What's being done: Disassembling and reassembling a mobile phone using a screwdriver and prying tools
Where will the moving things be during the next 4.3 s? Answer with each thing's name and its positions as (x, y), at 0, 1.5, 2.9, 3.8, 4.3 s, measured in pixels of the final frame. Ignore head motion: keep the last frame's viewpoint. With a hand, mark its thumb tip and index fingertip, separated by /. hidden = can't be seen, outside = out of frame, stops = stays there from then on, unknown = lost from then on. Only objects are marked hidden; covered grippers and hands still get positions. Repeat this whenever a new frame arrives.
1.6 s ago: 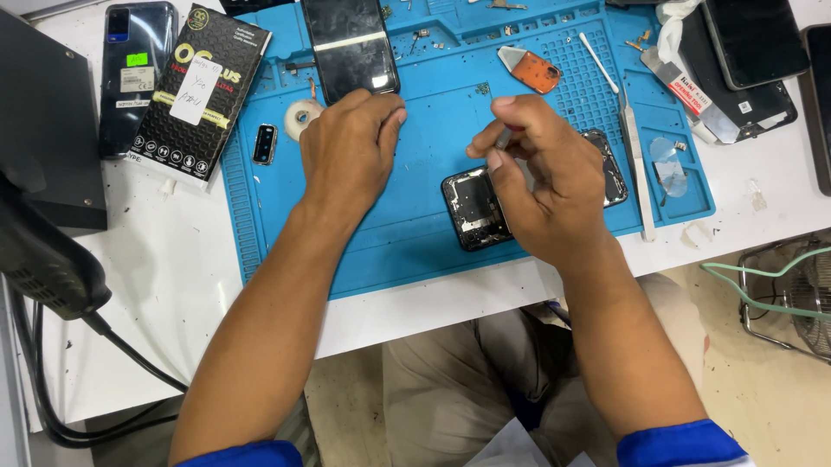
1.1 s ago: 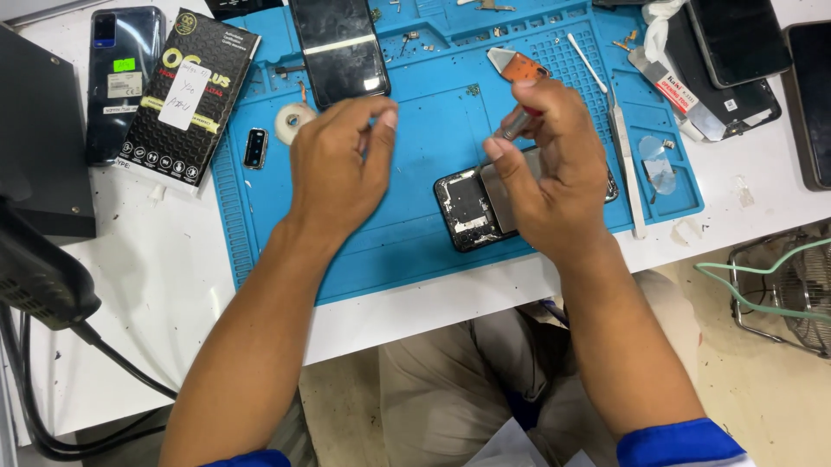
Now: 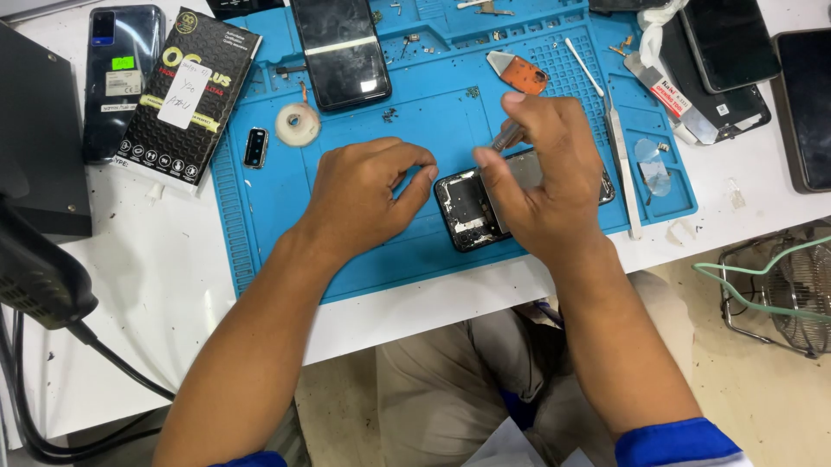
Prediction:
silver screwdriver with red cap: (508, 134) (524, 134) (525, 130) stops
left hand: (429, 171)/(434, 172) (420, 175)/(421, 186) (430, 178)/(436, 180) stops
right hand: (477, 148)/(510, 100) (509, 135)/(523, 127) (499, 144)/(541, 94) (501, 145)/(544, 84) (503, 144)/(546, 82)

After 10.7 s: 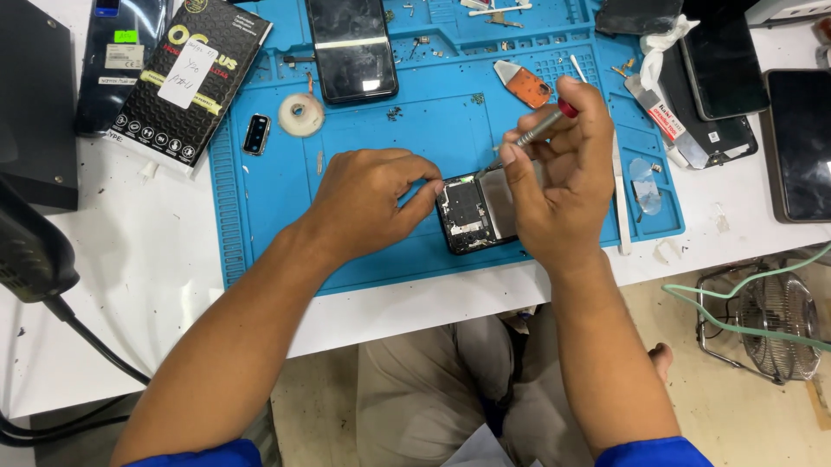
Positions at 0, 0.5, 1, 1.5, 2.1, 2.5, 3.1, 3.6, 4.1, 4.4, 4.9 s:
left hand: (434, 184)/(438, 183) (434, 184)/(437, 186) (446, 193)/(447, 192) (389, 120)/(387, 123) (444, 184)/(449, 167) (446, 198)/(455, 187) stops
right hand: (509, 147)/(560, 88) (525, 144)/(589, 78) (505, 157)/(575, 90) (518, 147)/(589, 84) (522, 143)/(594, 83) (518, 145)/(587, 86) (518, 146)/(584, 87) (516, 146)/(582, 87) (518, 144)/(580, 88) stops

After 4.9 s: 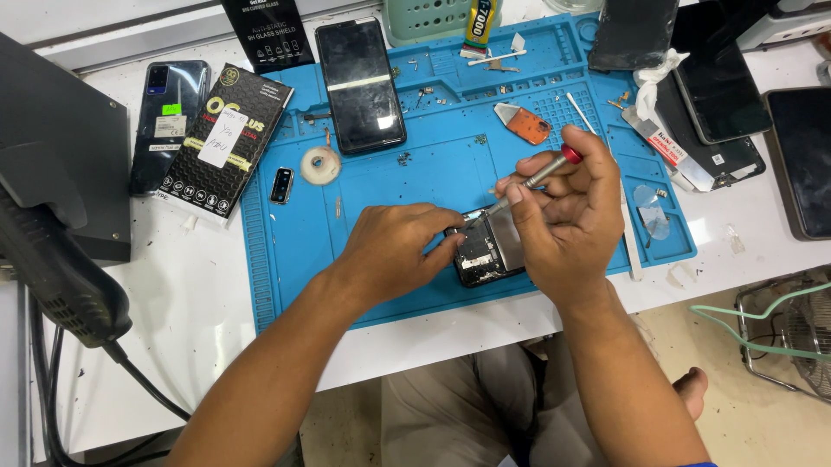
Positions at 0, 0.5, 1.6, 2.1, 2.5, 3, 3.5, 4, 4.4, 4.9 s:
silver screwdriver with red cap: (530, 180) (530, 181) (528, 185) (525, 188) (530, 186) (545, 219) (552, 245) (549, 246) (527, 206) (494, 189)
left hand: (455, 236)/(461, 225) (455, 237)/(461, 224) (452, 236)/(457, 230) (452, 239)/(459, 230) (453, 239)/(460, 228) (453, 248)/(457, 224) (470, 296)/(466, 226) (479, 307)/(466, 216) stops
right hand: (513, 186)/(564, 136) (514, 186)/(565, 136) (518, 185)/(571, 135) (524, 182)/(579, 132) (529, 181)/(588, 130) (554, 193)/(554, 151) (565, 231)/(548, 175) (541, 238)/(548, 185) (504, 250)/(502, 206) (488, 253)/(485, 213)

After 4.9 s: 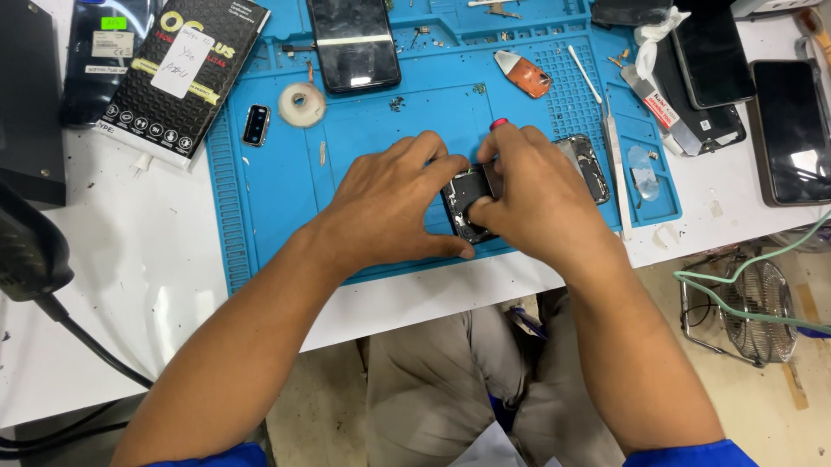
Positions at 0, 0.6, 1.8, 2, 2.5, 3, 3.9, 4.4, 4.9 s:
black smartphone with back cover removed: (525, 189) (529, 186) (533, 167) (537, 167) (531, 184) (528, 182) (449, 138) (424, 113) (426, 87)
silver screwdriver with red cap: (500, 135) (656, 138) (667, 146) stops
orange pry tool with metal tip: (523, 73) (523, 73) (523, 73) (523, 73) (523, 73) (523, 73) (523, 73) (529, 72) (501, 187)
left hand: (481, 258)/(455, 177) (471, 251)/(455, 170) (461, 220)/(466, 111) (459, 212)/(476, 107) (475, 213)/(496, 123) (476, 228)/(491, 120) (455, 144)/(448, 110) (439, 128)/(417, 81) (446, 135)/(406, 92)
right hand: (487, 207)/(484, 164) (655, 168)/(650, 110) (632, 175)/(630, 169) (534, 210)/(576, 137) (557, 177)/(558, 168) (559, 181)/(563, 174) (580, 108)/(582, 53) (527, 94)/(539, 98) (502, 200)/(479, 180)

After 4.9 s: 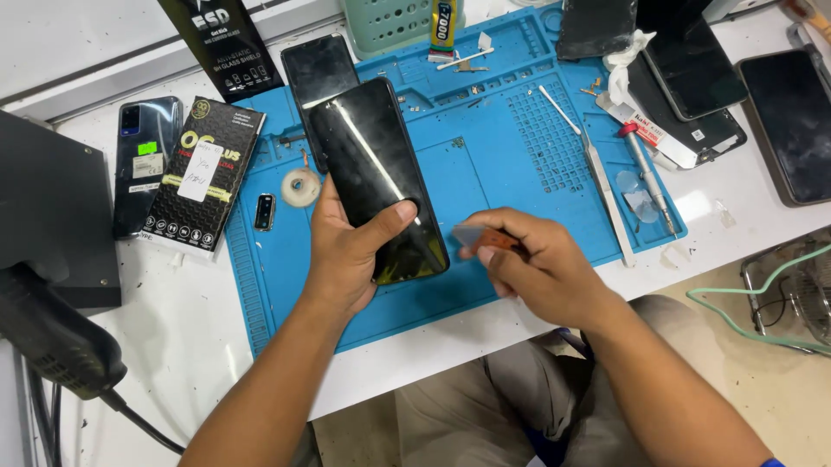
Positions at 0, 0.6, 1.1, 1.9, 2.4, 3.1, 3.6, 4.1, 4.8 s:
black smartphone with back cover removed: (379, 182) (381, 183) (383, 187) (381, 186) (379, 187) (383, 188) (384, 189) (388, 191) (392, 195)
orange pry tool with metal tip: (483, 239) (480, 261) (476, 271) (480, 266) (477, 260) (480, 260) (483, 262) (463, 255) (486, 260)
left hand: (416, 206)/(377, 172) (423, 216)/(384, 171) (425, 220)/(389, 180) (418, 214)/(387, 172) (415, 208)/(387, 176) (415, 208)/(390, 178) (415, 210)/(395, 173) (419, 209)/(397, 188) (418, 212)/(401, 182)
right hand: (485, 252)/(461, 235) (467, 271)/(466, 260) (466, 276)/(453, 269) (463, 269)/(457, 261) (467, 261)/(459, 254) (465, 262)/(461, 253) (466, 263)/(463, 263) (473, 264)/(464, 257) (459, 263)/(461, 256)

